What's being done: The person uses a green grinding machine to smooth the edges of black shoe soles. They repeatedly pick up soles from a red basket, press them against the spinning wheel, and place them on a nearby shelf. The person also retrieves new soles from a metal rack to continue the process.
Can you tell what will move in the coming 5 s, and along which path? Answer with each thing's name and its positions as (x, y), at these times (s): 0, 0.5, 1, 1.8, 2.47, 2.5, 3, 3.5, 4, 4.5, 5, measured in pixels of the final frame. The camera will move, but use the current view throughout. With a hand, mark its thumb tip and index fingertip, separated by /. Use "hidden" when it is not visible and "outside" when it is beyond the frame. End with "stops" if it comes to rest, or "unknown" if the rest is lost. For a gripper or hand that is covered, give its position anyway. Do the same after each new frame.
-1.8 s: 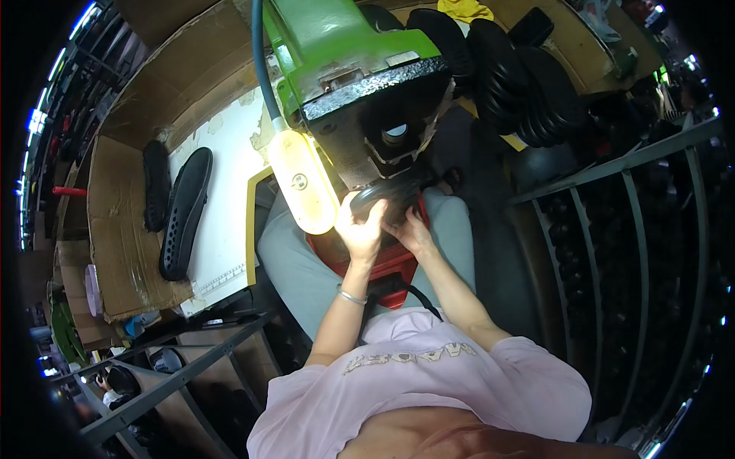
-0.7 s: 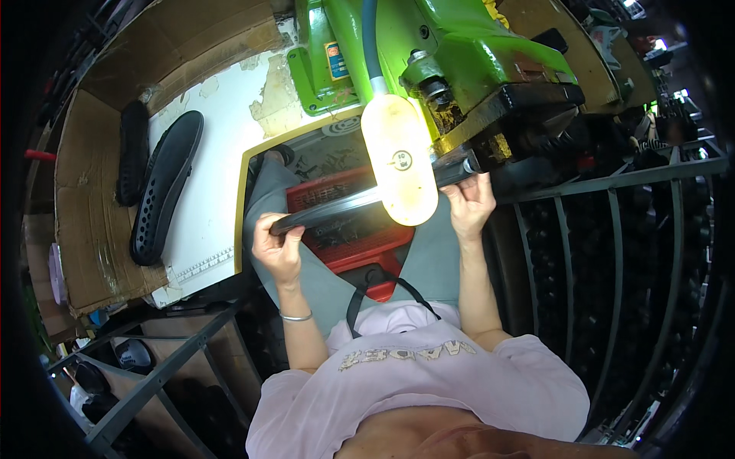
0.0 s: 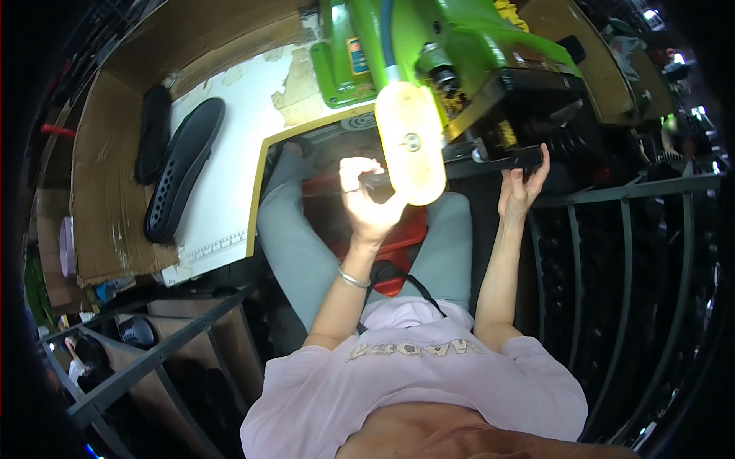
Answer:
black perforated shoe sole: (455, 171) (440, 174) (366, 199) (398, 184) (441, 175) (439, 176) (392, 201) (498, 137) (429, 19) hidden hidden
black perforated shoe sole: (184, 168) (184, 168) (184, 168) (184, 168) (184, 168) (184, 168) (184, 168) (184, 168) (189, 152) (199, 186) (356, 236)
left hand: (416, 185)/(375, 166) (386, 189)/(346, 176) (297, 222)/(286, 219) (406, 192)/(386, 179) (355, 202)/(334, 180) (348, 204)/(327, 182) (327, 259)/(319, 251) (407, 230)/(416, 223) (180, 194)/(157, 190) (255, 257)/(219, 239) (324, 288)/(300, 273)
right hand: (518, 167)/(543, 146) (496, 159)/(521, 137) (430, 185)/(455, 156) (414, 184)/(413, 166) (497, 164)/(521, 158) (492, 165)/(518, 157) (439, 189)/(475, 164) (515, 171)/(517, 141) (436, 36)/(435, 33) (478, 116)/(481, 107) (434, 207)/(431, 161)

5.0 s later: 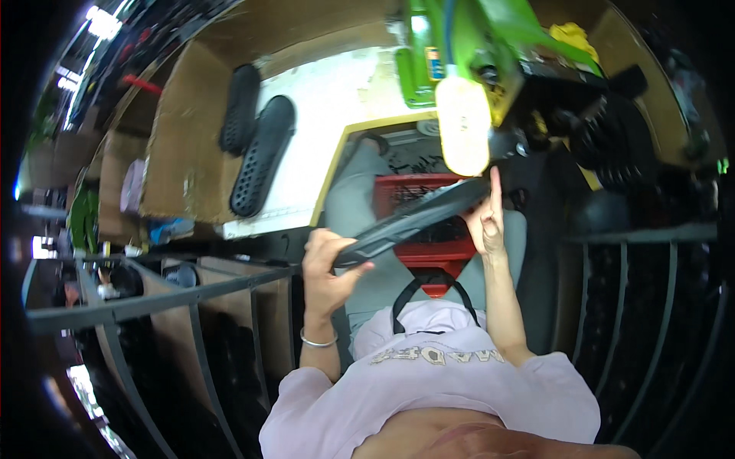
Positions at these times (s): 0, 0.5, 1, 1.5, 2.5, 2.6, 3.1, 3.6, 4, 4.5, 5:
black perforated shoe sole: (411, 221) (483, 175) (422, 182) (480, 174) (491, 191) (492, 190) (477, 180) (507, 179) (474, 180) (422, 187) (465, 182)
left hand: (372, 265)/(353, 245) (428, 201)/(411, 181) (358, 208)/(346, 195) (470, 188)/(459, 169) (451, 187)/(440, 175) (441, 191)/(429, 177) (441, 191)/(417, 179) (462, 181)/(442, 166) (408, 184)/(391, 177) (363, 197)/(357, 191) (462, 191)/(446, 175)
right hand: (489, 212)/(493, 171) (539, 171)/(567, 146) (476, 180)/(514, 154) (472, 181)/(498, 164) (514, 215)/(531, 202) (526, 209)/(548, 195) (535, 188)/(558, 165) (551, 185)/(571, 175) (530, 185)/(555, 165) (476, 183)/(498, 164) (470, 185)/(474, 165)

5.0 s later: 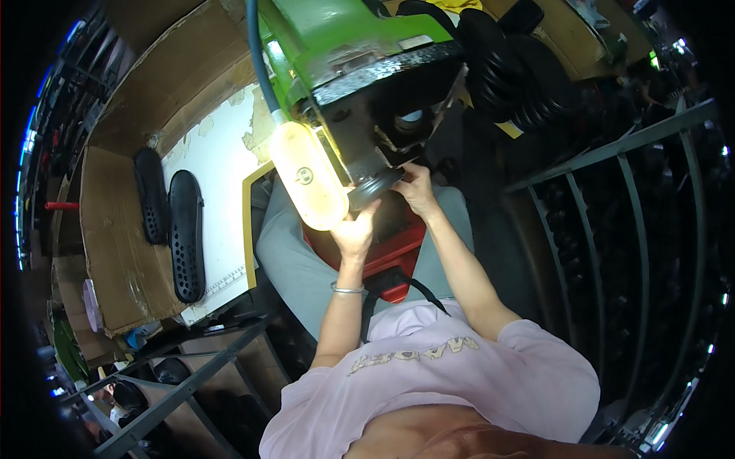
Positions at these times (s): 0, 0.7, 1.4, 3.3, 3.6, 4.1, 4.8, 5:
black perforated shoe sole: (377, 187) (416, 173) (216, 236) (209, 162) stops
black perforated shoe sole: (186, 235) (186, 235) (186, 235) (385, 178) (334, 217) (377, 185) (380, 195) (388, 184)
left hand: (376, 199)/(354, 189) (348, 213)/(324, 197) (222, 305)/(202, 307) (334, 229)/(312, 214) (302, 254)/(280, 245) (340, 216)/(328, 199) (378, 198)/(363, 193) (389, 187)/(368, 189)
right hand: (386, 185)/(383, 164) (474, 150)/(503, 141) (385, 220)/(393, 195) (429, 154)/(457, 118) (399, 178)/(419, 139) (373, 184)/(396, 159) (412, 191)/(404, 180) (400, 197)/(383, 186)

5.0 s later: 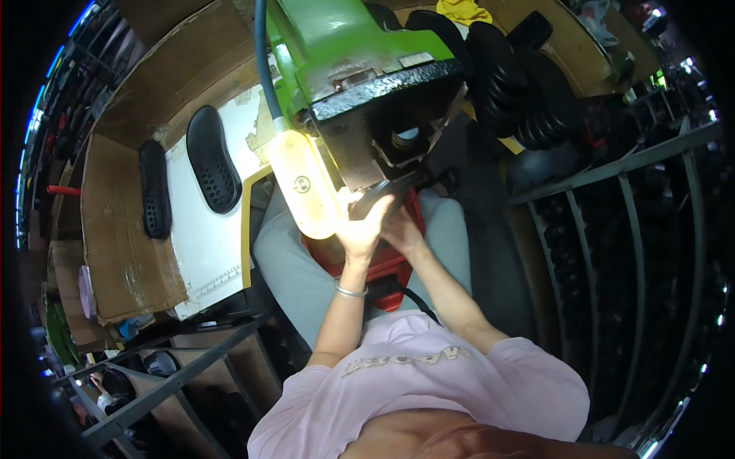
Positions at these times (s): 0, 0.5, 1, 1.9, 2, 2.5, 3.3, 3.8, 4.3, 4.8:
black perforated shoe sole: (388, 193) (398, 195) (407, 181) (324, 222) (335, 216) (394, 181) (326, 220) (374, 197) (422, 186) (326, 221)
left hand: (389, 196)/(367, 197) (370, 208)/(356, 205) (346, 209)/(339, 198) (289, 250)/(271, 246) (309, 239)/(281, 234) (361, 203)/(340, 200) (291, 250)/(276, 245) (374, 208)/(352, 199) (371, 212)/(348, 195) (276, 257)/(260, 242)
right hand: (400, 206)/(383, 194) (430, 203)/(440, 189) (483, 163)/(514, 139) (394, 194)/(407, 169) (421, 183)/(444, 155) (485, 154)/(508, 129) (375, 205)/(393, 176) (388, 194)/(387, 176) (481, 173)/(497, 172) (387, 197)/(412, 181)

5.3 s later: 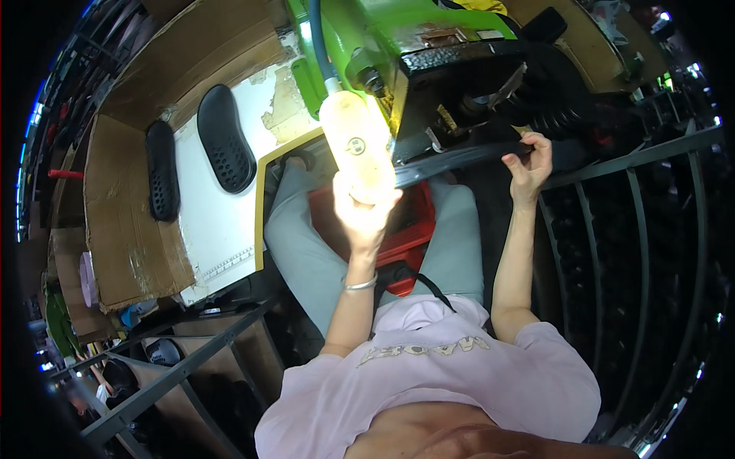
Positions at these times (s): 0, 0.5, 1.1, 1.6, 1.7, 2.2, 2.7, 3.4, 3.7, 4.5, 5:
black perforated shoe sole: (446, 162) (409, 171) (449, 165) (440, 161) (438, 166) (375, 193) (392, 219) (418, 215) (484, 217) (462, 24) hidden
left hand: (399, 191)/(361, 163) (349, 202)/(324, 194) (406, 197)/(378, 184) (408, 189)/(378, 176) (388, 195)/(360, 179) (316, 230)/(297, 223) (390, 247)/(353, 233) (411, 267)/(375, 259) (413, 240)/(390, 216) (375, 242)/(372, 236) outside/(367, 456)
right hand: (501, 156)/(526, 140) (461, 156)/(487, 139) (511, 147)/(523, 123) (497, 140)/(511, 124) (494, 143)/(512, 126) (444, 166)/(465, 138) (418, 218)/(419, 214) (465, 204)/(466, 222) (485, 255)/(481, 226) (485, 42)/(486, 33) (497, 77)/(500, 65)

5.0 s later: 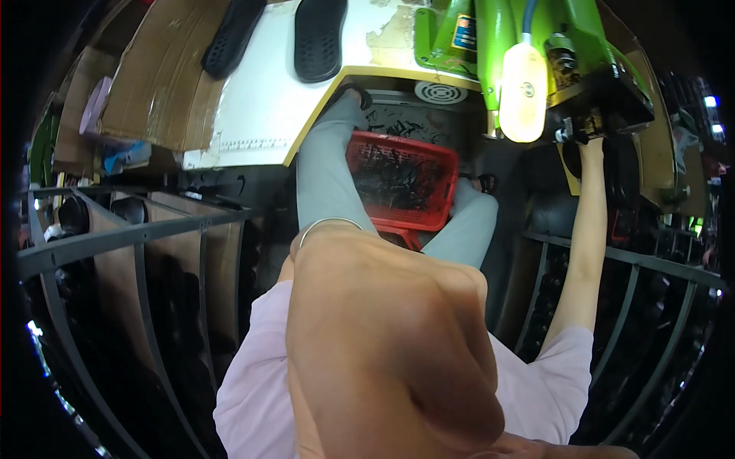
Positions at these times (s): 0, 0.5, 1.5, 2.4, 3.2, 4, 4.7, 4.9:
black perforated shoe sole: (233, 34) (233, 34) (253, 140) (489, 159) (407, 151) (465, 153) (450, 154) (447, 153)
left hand: (484, 435)/(443, 398) (430, 423)/(367, 333) (261, 207)/(251, 189) (452, 163)/(444, 135) (364, 156)/(349, 145) (432, 145)/(427, 139) (445, 152)/(437, 144) (449, 153)/(442, 144)
right hand: (576, 126)/(583, 119) (583, 126)/(588, 121) (463, 198)/(466, 189) (532, 165)/(562, 152) (480, 157)/(511, 143) (487, 154)/(507, 145) (445, 159)/(455, 144) (450, 162)/(445, 147)

